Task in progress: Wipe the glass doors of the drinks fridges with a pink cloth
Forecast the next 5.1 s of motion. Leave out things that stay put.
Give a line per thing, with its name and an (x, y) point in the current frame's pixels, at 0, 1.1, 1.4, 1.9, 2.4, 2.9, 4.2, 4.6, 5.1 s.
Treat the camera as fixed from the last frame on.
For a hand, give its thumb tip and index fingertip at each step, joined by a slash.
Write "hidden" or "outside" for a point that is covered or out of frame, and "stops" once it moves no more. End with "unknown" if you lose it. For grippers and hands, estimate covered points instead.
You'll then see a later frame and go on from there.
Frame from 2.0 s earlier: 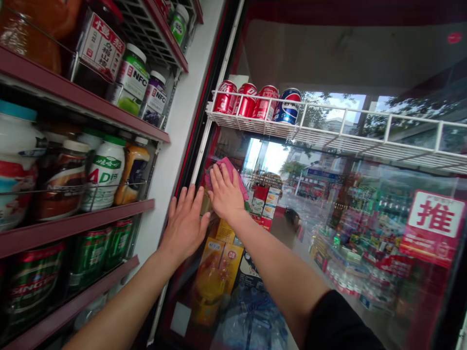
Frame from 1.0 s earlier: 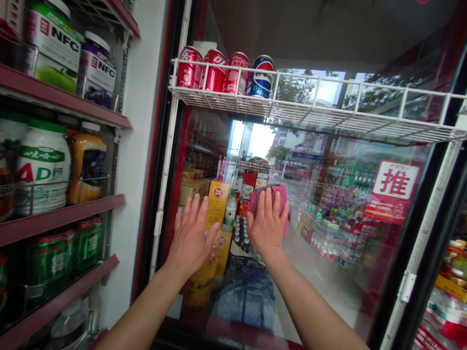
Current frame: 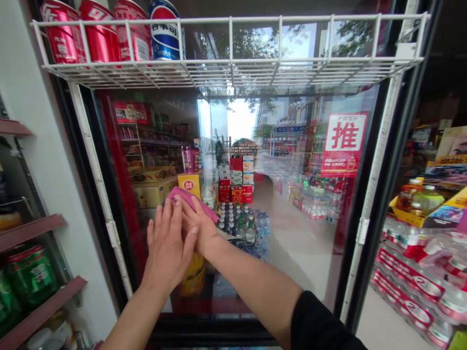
pink cloth: (193, 206) (323, 190) (331, 189) (347, 156) (291, 148) (223, 149) (160, 196) (205, 204) (256, 211)
left hand: (193, 228)/(179, 201) (306, 218)/(299, 191) (314, 217)/(309, 189) (278, 201)/(271, 174) unknown
right hand: (177, 229)/(157, 213) (297, 200)/(304, 178) (316, 202)/(323, 181) (321, 162)/(345, 140) (271, 159)/(285, 134) (206, 166)/(208, 137) (145, 220)/(129, 203) (195, 226)/(178, 210) (255, 228)/(248, 209)

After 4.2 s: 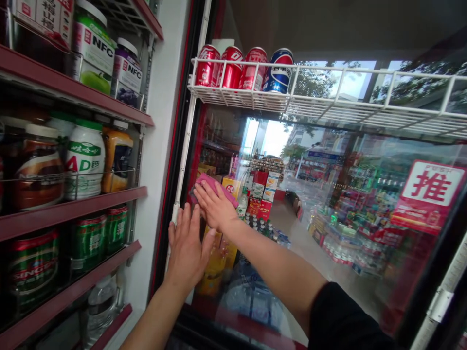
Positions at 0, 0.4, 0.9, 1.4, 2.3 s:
pink cloth: (215, 193) (253, 211) (308, 235) outside outside
left hand: (210, 230)/(198, 206) (240, 244)/(229, 217) (277, 280)/(263, 244) outside outside
right hand: (200, 210)/(193, 191) (239, 229)/(230, 209) (305, 252)/(299, 230) outside outside

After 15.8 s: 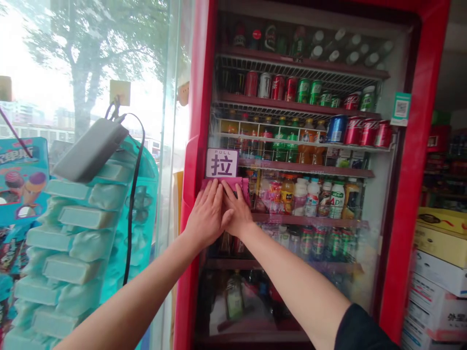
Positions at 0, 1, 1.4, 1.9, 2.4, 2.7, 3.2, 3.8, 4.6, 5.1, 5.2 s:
pink cloth: (229, 190) (268, 163) (269, 165) (259, 166) (305, 164) (318, 167) (290, 173) (306, 169) (368, 171) (384, 185) (385, 187)
left hand: (231, 210)/(223, 185) (273, 195)/(263, 163) (268, 190)/(262, 162) (252, 187)/(255, 163) (301, 186)/(305, 165) (309, 187)/(318, 166) (283, 194)/(292, 171) (303, 192)/(311, 170) (363, 194)/(371, 175) (379, 208)/(387, 190) (378, 212)/(386, 194)
right hand: (216, 210)/(204, 191) (257, 184)/(254, 163) (264, 177)/(259, 162) (250, 181)/(250, 162) (302, 180)/(298, 161) (311, 178)/(309, 162) (286, 179)/(282, 166) (303, 179)/(300, 165) (366, 185)/(365, 166) (378, 195)/(382, 178) (378, 199)/(381, 183)

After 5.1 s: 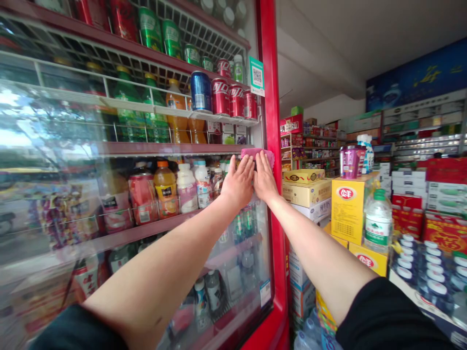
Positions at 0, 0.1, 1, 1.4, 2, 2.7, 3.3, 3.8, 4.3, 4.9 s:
pink cloth: (258, 159) (258, 162) (178, 184) (89, 181) outside outside (7, 289) outside (65, 272) (79, 241)
left hand: (253, 184)/(258, 164) (253, 188)/(257, 169) (151, 230)/(162, 195) (34, 249)/(48, 199) outside outside outside outside outside/(11, 304) (16, 320)/(28, 257)
right hand: (255, 171)/(256, 153) (255, 175)/(256, 158) (168, 206)/(168, 178) (77, 216)/(55, 175) outside outside outside outside (26, 323)/(2, 290) (46, 275)/(31, 241)

